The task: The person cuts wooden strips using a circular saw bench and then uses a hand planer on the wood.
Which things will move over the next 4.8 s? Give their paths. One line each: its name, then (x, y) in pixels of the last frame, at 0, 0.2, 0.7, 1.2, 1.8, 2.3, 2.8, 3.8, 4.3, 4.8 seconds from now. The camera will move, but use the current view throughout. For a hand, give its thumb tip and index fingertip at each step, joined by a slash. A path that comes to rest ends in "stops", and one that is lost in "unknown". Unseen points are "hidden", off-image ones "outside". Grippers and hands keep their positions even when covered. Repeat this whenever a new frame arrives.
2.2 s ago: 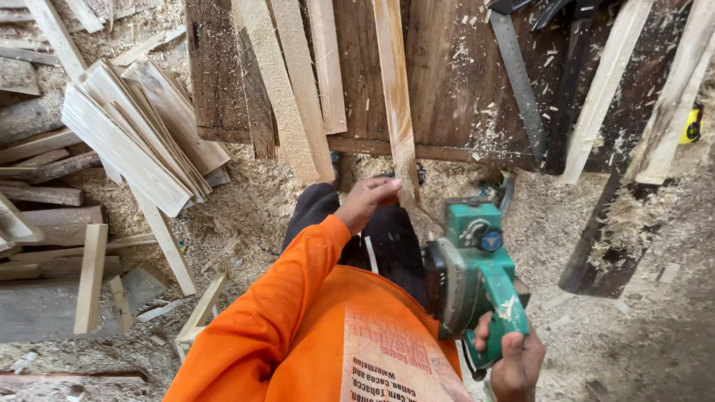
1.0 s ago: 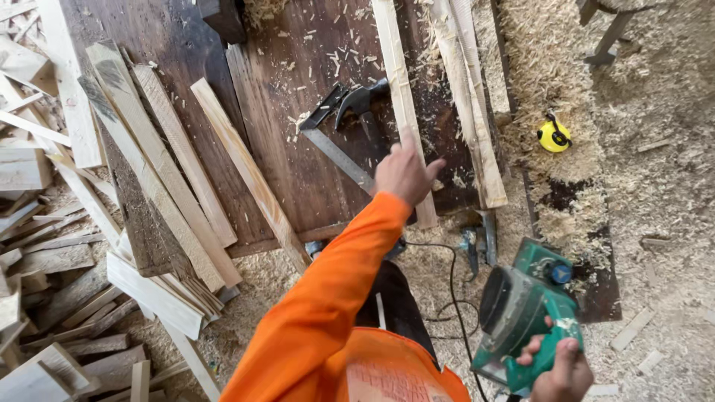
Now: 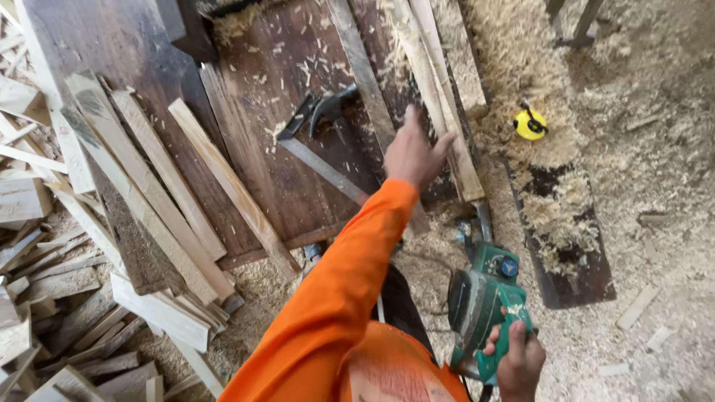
green electric hand planer: (488, 314) (487, 322) (492, 319) (487, 314) (496, 336) (556, 198) (581, 175) stops
pale wood strip: (422, 73) (426, 66) (407, 105) (391, 96) (402, 78) stops
pale planed wood strip: (449, 100) (449, 100) (449, 100) (449, 100) (445, 99) (345, 148) (299, 210) (260, 199) (226, 167) (217, 102)
left hand: (455, 133)/(405, 101) (462, 129)/(414, 95) (408, 140)/(422, 124) (415, 134)/(390, 111) (464, 137)/(451, 110) (358, 214)/(360, 183) (340, 241)/(310, 211) (240, 217)/(237, 194) (247, 186)/(238, 158) (265, 146)/(250, 114)
right hand: (521, 321)/(504, 313) (521, 330)/(504, 320) (522, 327)/(505, 319) (513, 319)/(497, 311) (523, 344)/(506, 334) (558, 196)/(556, 208) (626, 203)/(629, 211) (299, 270)/(310, 268) (269, 240)/(276, 229) (259, 188)/(263, 181)

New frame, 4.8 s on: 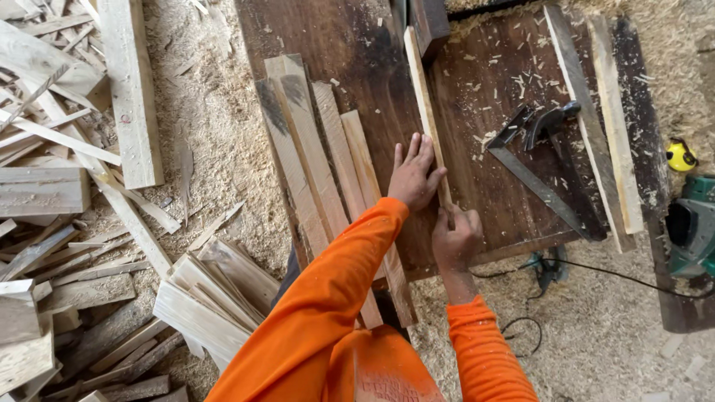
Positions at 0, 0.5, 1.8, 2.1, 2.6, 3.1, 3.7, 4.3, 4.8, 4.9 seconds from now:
pale planed wood strip: (428, 121) (422, 95) (407, 33) (415, 61) (595, 303) (439, 167) (433, 101) (437, 65) (411, 52) (413, 40)
left hand: (444, 170)/(428, 138) (439, 144)/(422, 114) (427, 114)/(413, 89) (436, 155)/(431, 128) (564, 284)/(573, 264) (447, 174)/(429, 150) (446, 137)/(429, 106) (444, 99)/(430, 70) (440, 140)/(426, 112) (440, 133)/(426, 105)
right hand: (442, 209)/(449, 203) (438, 183)/(445, 177) (420, 118)/(426, 116) (448, 175)/(448, 170) (576, 344)/(556, 310) (464, 262)/(470, 250) (453, 196)/(459, 194) (454, 161)/(457, 166) (438, 153)/(442, 147) (437, 144)/(441, 138)

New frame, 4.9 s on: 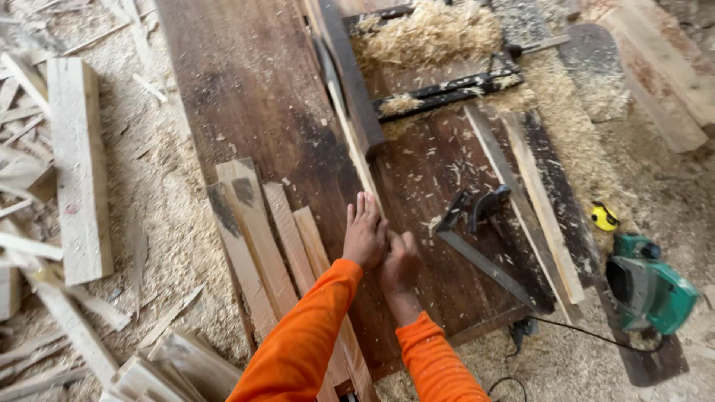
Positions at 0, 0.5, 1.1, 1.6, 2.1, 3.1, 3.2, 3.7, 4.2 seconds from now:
pale planed wood strip: (353, 145) (356, 142) (341, 132) (344, 131) (343, 117) (386, 310) (371, 324) (361, 318) (370, 299)
left hand: (383, 223)/(369, 198) (383, 204)/(369, 181) (374, 202)/(364, 180) (375, 198)/(365, 177) (377, 185)/(377, 173) (418, 340)/(410, 339) (394, 344)/(391, 334) (236, 355)/(232, 352) (245, 349)/(237, 354)
right hand: (381, 238)/(385, 232) (378, 228)/(391, 223) (375, 218)/(385, 214) (374, 213)/(384, 210) (367, 190)/(383, 193) (433, 381)/(418, 387) (423, 380)/(405, 381) (381, 393)/(402, 376) (417, 353)/(423, 360)

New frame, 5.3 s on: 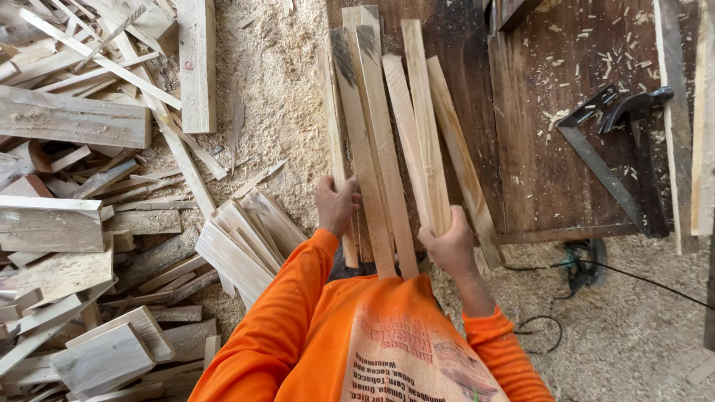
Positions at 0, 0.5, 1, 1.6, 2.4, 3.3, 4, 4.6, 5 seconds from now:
wood strip with orange grain: (465, 162) (465, 162) (465, 162) (473, 156) (521, 36) outside outside outside (531, 52)
pale planed wood strip: (426, 125) (401, 158) (381, 133) stops
thin wood offcut: (336, 145) (328, 144) (386, 143) (359, 129) stops
pinkish rough wood strip: (407, 140) (399, 127) (439, 177) (408, 147) stops
left hand: (353, 178)/(345, 183) (352, 169)/(343, 174) (343, 193)/(337, 180) (378, 179)/(360, 150) (502, 138)/(491, 103) (503, 95)/(492, 68) (501, 72)/(494, 46) (633, 220)/(634, 197) (509, 121)/(492, 107)
right hand: (426, 224)/(441, 211) (419, 252)/(450, 220) (459, 250)/(473, 251) (471, 244)/(494, 232) (496, 178)/(507, 171) (494, 98)/(501, 104) (504, 73)/(504, 68) (569, 277)/(601, 246) (503, 199)/(515, 187)

